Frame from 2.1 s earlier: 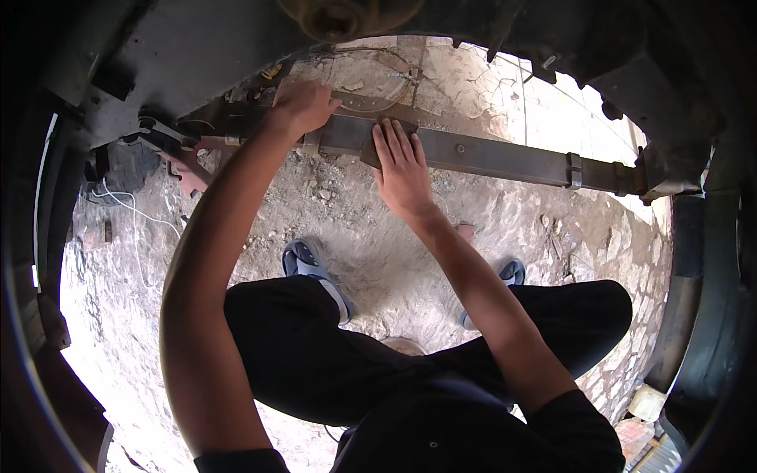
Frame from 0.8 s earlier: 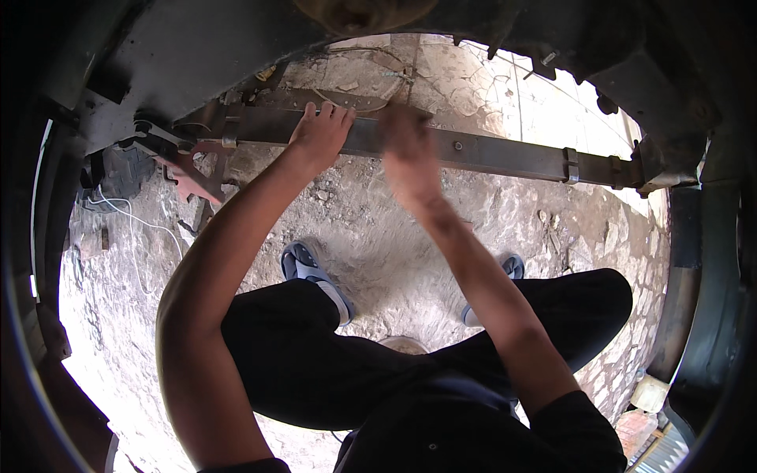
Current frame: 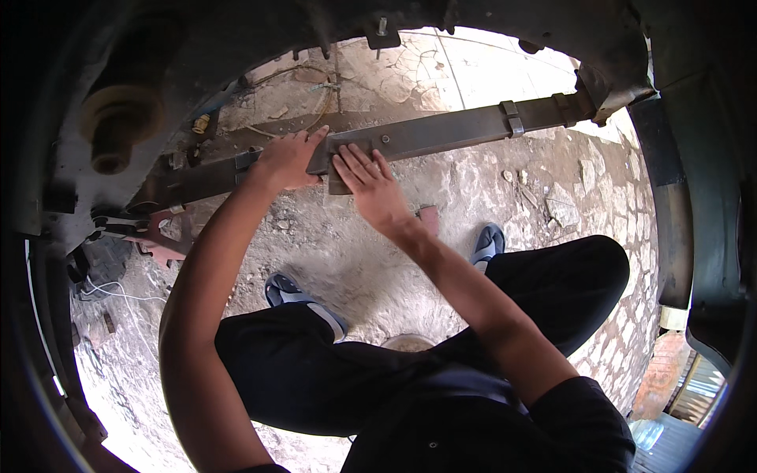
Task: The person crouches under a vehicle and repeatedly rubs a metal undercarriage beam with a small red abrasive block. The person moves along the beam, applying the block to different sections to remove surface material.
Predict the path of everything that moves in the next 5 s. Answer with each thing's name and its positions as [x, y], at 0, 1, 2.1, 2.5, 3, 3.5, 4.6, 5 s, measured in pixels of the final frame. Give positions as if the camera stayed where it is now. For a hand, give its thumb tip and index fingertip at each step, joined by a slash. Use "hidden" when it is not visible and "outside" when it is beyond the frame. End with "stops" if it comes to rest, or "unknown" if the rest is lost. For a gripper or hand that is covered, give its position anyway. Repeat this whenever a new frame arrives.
dark reddish-brown abrasive block: [351, 166] [403, 142] [431, 137] [433, 133] [433, 135] [435, 135] [463, 127] [471, 129]
left hand: [315, 183]/[322, 127] [357, 177]/[378, 122] [353, 173]/[386, 124] stops
right hand: [358, 181]/[338, 157] [394, 179]/[402, 127] [415, 170]/[420, 124] [423, 157]/[416, 121] [414, 174]/[424, 124] [424, 168]/[427, 121] [453, 158]/[458, 115] [462, 154]/[460, 118]

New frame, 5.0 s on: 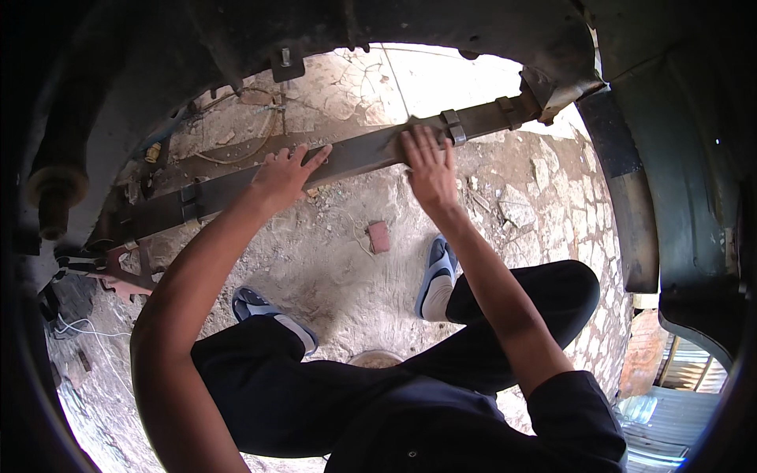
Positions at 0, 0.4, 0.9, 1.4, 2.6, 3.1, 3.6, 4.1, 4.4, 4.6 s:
dark reddish-brown abrasive block: [419, 141] [434, 105] [385, 147] [351, 160] [303, 164] [266, 181] [240, 187] [235, 159] [234, 188] [238, 189]
left hand: [301, 197]/[329, 147] [302, 196]/[331, 146] [303, 195]/[325, 142] [285, 203]/[297, 142] [226, 167]/[212, 167] [193, 184]/[180, 178] [193, 201]/[180, 177] [183, 179]/[168, 184] stops
right hand: [410, 167]/[406, 131] [440, 133]/[434, 94] [376, 173]/[380, 134] [345, 186]/[336, 157] [287, 196]/[276, 167] [253, 211]/[247, 175] [235, 222]/[222, 184] [225, 189]/[222, 152] [231, 225]/[214, 182] [237, 222]/[217, 185]

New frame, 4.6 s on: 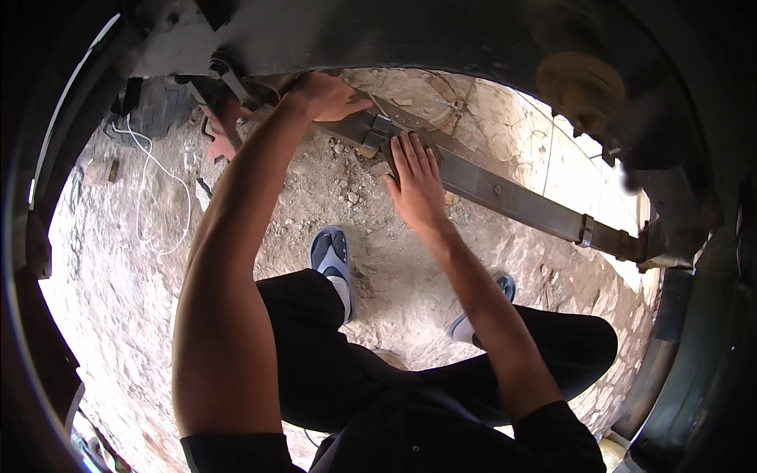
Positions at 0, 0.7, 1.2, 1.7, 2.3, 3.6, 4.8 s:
dark reddish-brown abrasive block: [410, 154] [457, 147] [437, 161] [430, 163] [430, 165] [411, 159] [411, 159]
left hand: [367, 105]/[338, 104] [400, 125]/[379, 116] [401, 123]/[376, 114] [402, 123]/[377, 116] [380, 111]/[349, 110] [351, 95]/[349, 93] [357, 96]/[344, 96]
right hand: [387, 178]/[398, 138] [426, 168]/[437, 140] [404, 183]/[416, 145] [405, 179]/[419, 147] [393, 192]/[415, 148] [385, 182]/[404, 138] [387, 181]/[398, 141]

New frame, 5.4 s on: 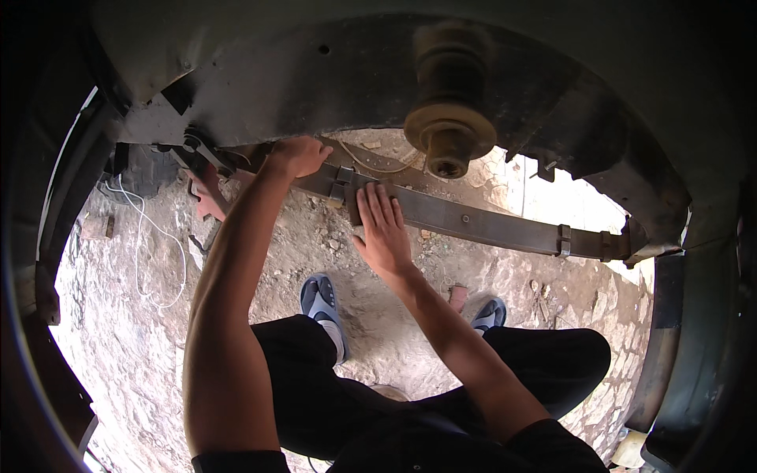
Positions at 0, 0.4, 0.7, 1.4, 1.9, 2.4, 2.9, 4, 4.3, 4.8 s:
dark reddish-brown abrasive block: [370, 202] [431, 173] [393, 202] [405, 194] [416, 200] [423, 208] [401, 199] [397, 198] [381, 214] [383, 212]
right hand: [364, 227]/[381, 183] [401, 194]/[413, 165] [374, 229]/[385, 189] [389, 220]/[398, 182] [397, 225]/[410, 189] [405, 228]/[416, 196] [387, 222]/[397, 186] [380, 227]/[391, 183] [371, 244]/[383, 195] [374, 240]/[381, 195]

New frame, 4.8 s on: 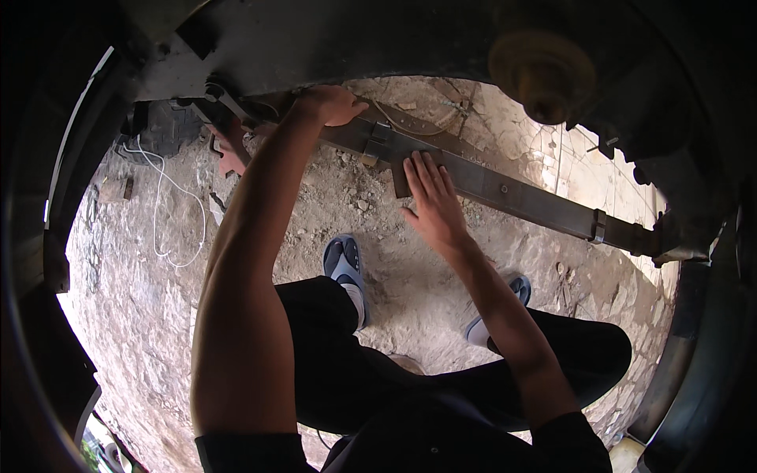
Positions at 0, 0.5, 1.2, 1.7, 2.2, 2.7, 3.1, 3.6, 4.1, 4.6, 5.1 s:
dark reddish-brown abrasive block: [418, 174] [400, 167] [451, 173] [480, 151] [429, 152] [446, 157] [466, 170] [439, 157] [446, 164] [453, 171] [412, 166]
right hand: [406, 202]/[417, 155] [395, 194]/[402, 147] [431, 196]/[446, 155] [454, 166]/[473, 137] [387, 183]/[404, 135] [410, 187]/[427, 146] [440, 191]/[454, 158] [397, 189]/[421, 149] [433, 187]/[436, 157] [423, 199]/[442, 159] [393, 195]/[407, 151]

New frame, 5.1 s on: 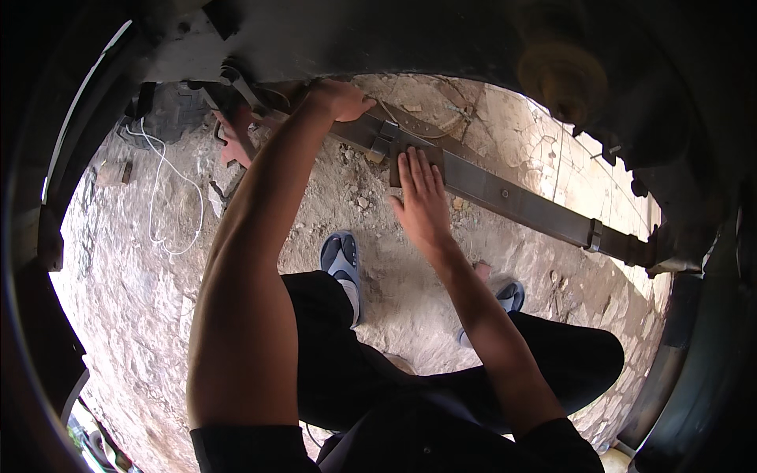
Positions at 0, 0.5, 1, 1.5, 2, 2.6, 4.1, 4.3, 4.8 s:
dark reddish-brown abrasive block: [415, 167] [429, 162] [395, 131] [355, 121] [369, 121] [348, 133] [361, 129] [358, 125] [357, 122]
left hand: [372, 101]/[354, 103] [374, 87]/[360, 80] [367, 77]/[362, 74] [479, 288]/[466, 269] [470, 271]/[452, 269] [244, 138]/[242, 136] [232, 142]/[225, 146] [232, 141]/[227, 138] [290, 118]/[279, 125]
right hand: [395, 194]/[412, 151] [413, 185]/[418, 152] [375, 143]/[379, 120] [337, 146]/[346, 108] [343, 159]/[353, 110] [330, 167]/[341, 118] [339, 163]/[346, 117] [329, 162]/[343, 112] [324, 156]/[340, 106]

